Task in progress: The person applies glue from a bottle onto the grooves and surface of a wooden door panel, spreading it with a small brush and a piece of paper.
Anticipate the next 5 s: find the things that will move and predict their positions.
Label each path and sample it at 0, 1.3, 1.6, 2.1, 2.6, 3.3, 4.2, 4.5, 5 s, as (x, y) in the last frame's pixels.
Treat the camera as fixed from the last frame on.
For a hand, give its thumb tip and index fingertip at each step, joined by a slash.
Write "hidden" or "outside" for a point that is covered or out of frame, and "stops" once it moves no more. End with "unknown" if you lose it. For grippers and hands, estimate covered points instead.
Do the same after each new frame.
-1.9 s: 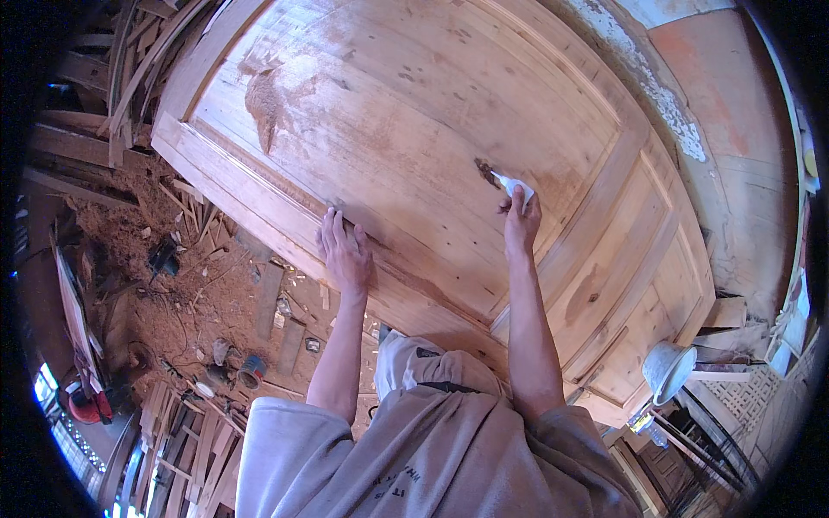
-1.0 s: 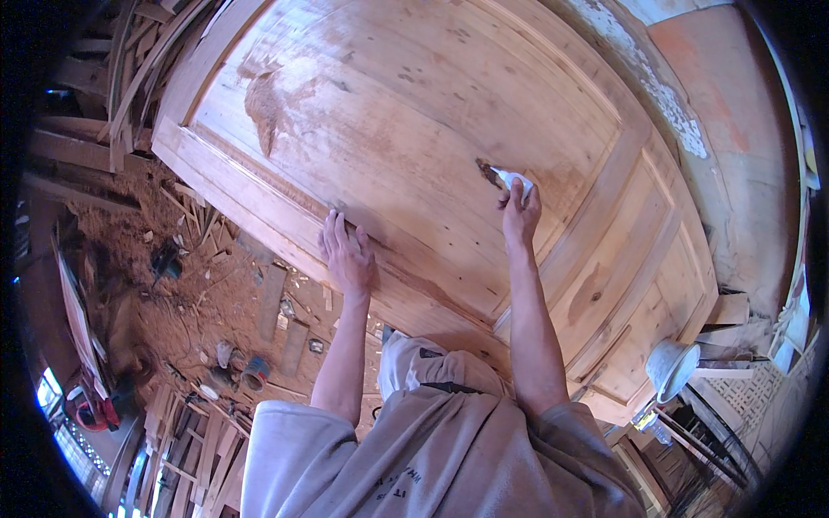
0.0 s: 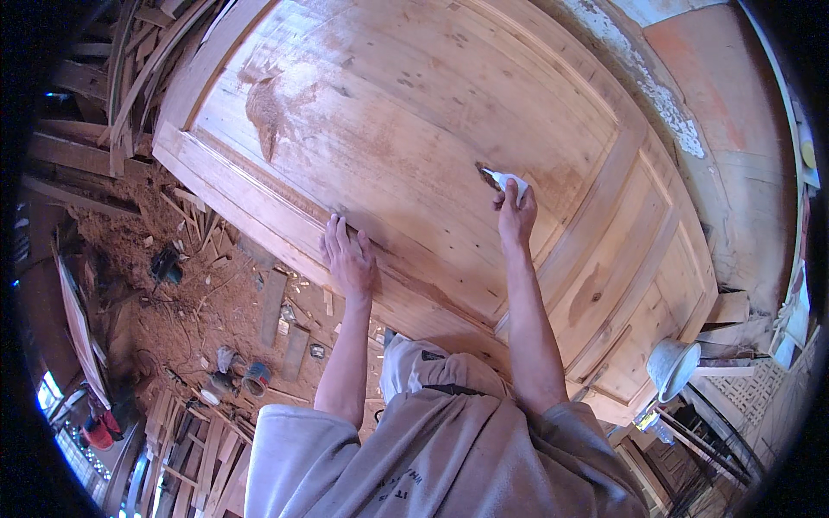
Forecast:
small white glue bottle: (509, 184) (532, 337) (524, 355) (493, 338) (488, 296) (483, 149) (470, 154) stops
right hand: (510, 180)/(505, 185) (543, 335)/(528, 338) (536, 354)/(520, 356) (504, 341)/(489, 336) (502, 304)/(485, 299) (487, 149)/(482, 148) (471, 150)/(470, 157) stops

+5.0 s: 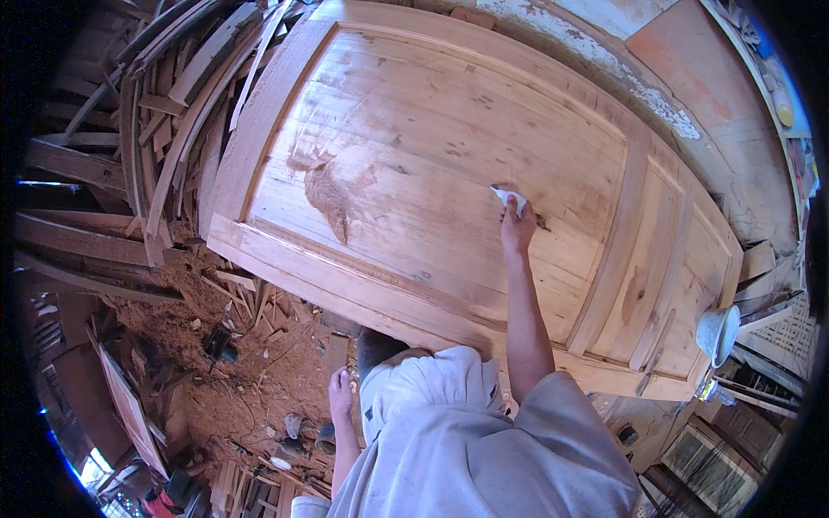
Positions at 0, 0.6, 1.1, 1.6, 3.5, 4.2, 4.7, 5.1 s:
small white glue bottle: (510, 199) (509, 198) (504, 197) (496, 193) (519, 170) (519, 169) (535, 172) (529, 161)
right hand: (511, 196)/(511, 204) (509, 197)/(510, 201) (504, 194)/(504, 199) (497, 190)/(497, 196) (519, 167)/(518, 173) (521, 166)/(521, 172) (539, 168)/(533, 171) (532, 157)/(529, 164)

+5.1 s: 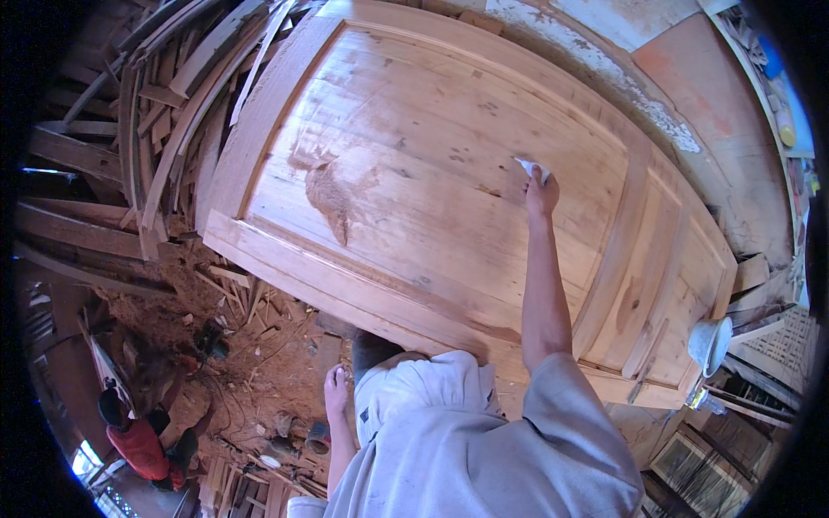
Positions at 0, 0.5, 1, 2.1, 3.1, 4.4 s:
small white glue bottle: (532, 170) (534, 167) (538, 169) (496, 170) (487, 163) (488, 155)
right hand: (535, 166)/(531, 172) (534, 163)/(533, 174) (536, 166)/(534, 176) (499, 167)/(495, 170) (487, 160)/(488, 168) (488, 152)/(488, 159)

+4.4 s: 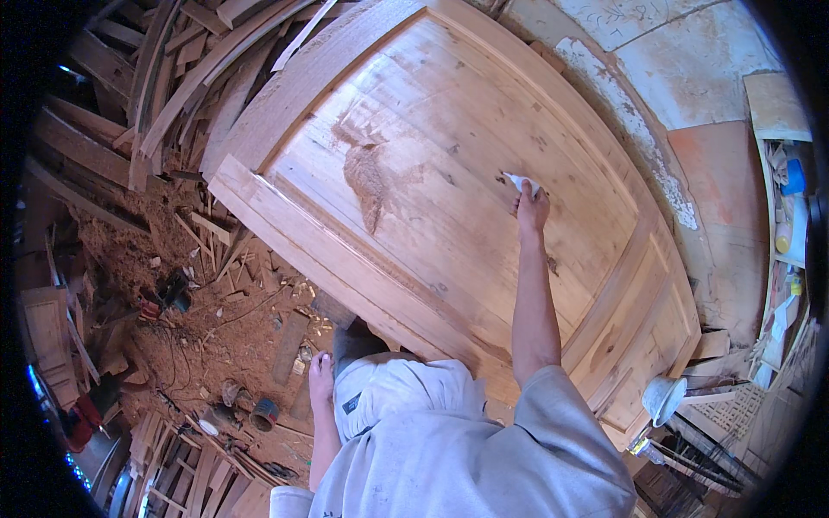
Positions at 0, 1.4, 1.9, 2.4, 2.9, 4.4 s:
small white glue bottle: (523, 184) (530, 185) (525, 184) (482, 191) (478, 186) (471, 180)
right hand: (525, 181)/(522, 187) (530, 182)/(529, 187) (526, 180)/(525, 186) (485, 188)/(479, 192) (477, 183)/(474, 188) (470, 176)/(472, 182)

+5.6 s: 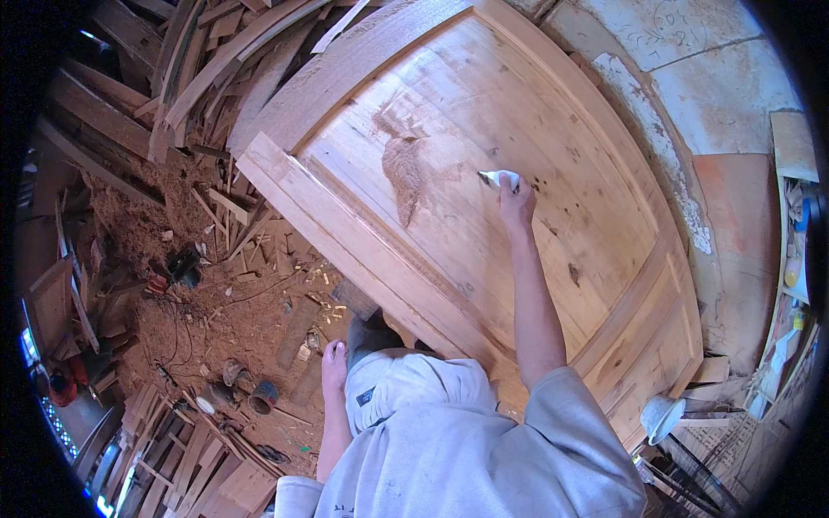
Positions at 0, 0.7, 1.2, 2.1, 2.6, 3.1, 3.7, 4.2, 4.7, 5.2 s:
small white glue bottle: (503, 180) (513, 162) (512, 162) (515, 158) (532, 153) (533, 152) (534, 152) (539, 154) (584, 177) (581, 167)
right hand: (503, 175)/(505, 181) (514, 159)/(513, 165) (514, 159)/(515, 166) (514, 155)/(516, 162) (535, 152)/(529, 157) (532, 147)/(531, 154) (534, 147)/(535, 154) (540, 152)/(535, 158) (590, 177)/(584, 179) (585, 165)/(580, 167)

